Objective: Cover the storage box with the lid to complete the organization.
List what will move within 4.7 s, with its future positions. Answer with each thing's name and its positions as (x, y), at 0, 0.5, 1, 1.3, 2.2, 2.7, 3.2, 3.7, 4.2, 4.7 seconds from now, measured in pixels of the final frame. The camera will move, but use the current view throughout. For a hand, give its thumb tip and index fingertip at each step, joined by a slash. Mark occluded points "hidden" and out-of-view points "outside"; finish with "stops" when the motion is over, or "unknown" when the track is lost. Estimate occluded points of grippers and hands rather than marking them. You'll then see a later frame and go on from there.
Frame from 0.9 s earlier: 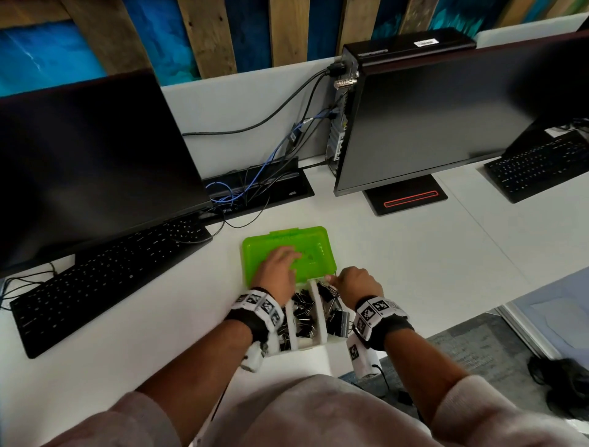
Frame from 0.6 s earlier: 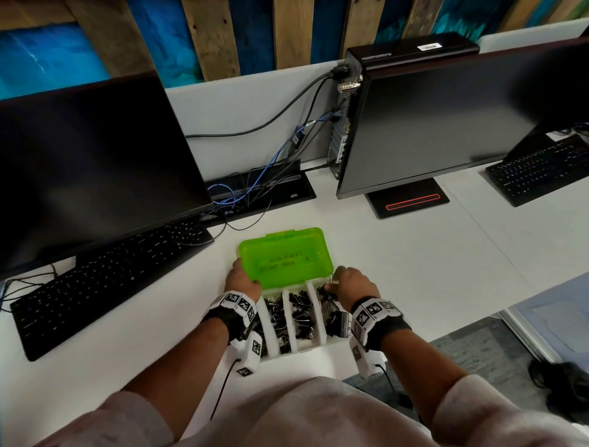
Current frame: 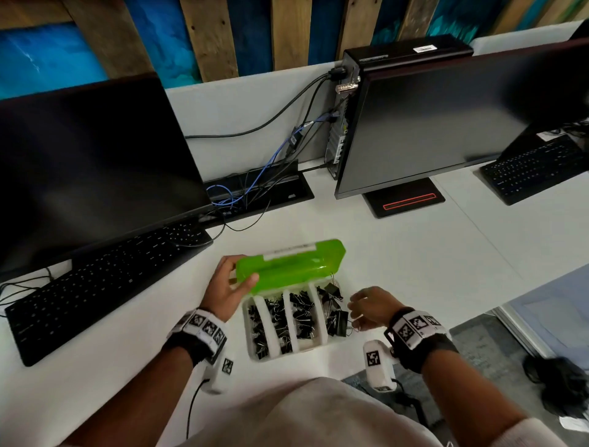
green plastic storage box lid: (290, 265) (303, 309) (303, 308) (304, 308) (303, 305) stops
left hand: (258, 276)/(252, 262) (289, 346)/(289, 320) (292, 349)/(291, 330) (296, 350)/(292, 331) (300, 347)/(309, 306) (298, 344)/(307, 303) (304, 356)/(309, 306) (308, 348)/(310, 307) (308, 342)/(310, 305) (307, 347)/(309, 305)
right hand: (350, 305)/(349, 306) (342, 337)/(351, 292) (352, 321)/(356, 295) (342, 309)/(349, 303) (346, 330)/(342, 294) (345, 324)/(346, 302) (320, 357)/(315, 303) (331, 349)/(314, 314) (328, 334)/(317, 311) (319, 338)/(315, 318)

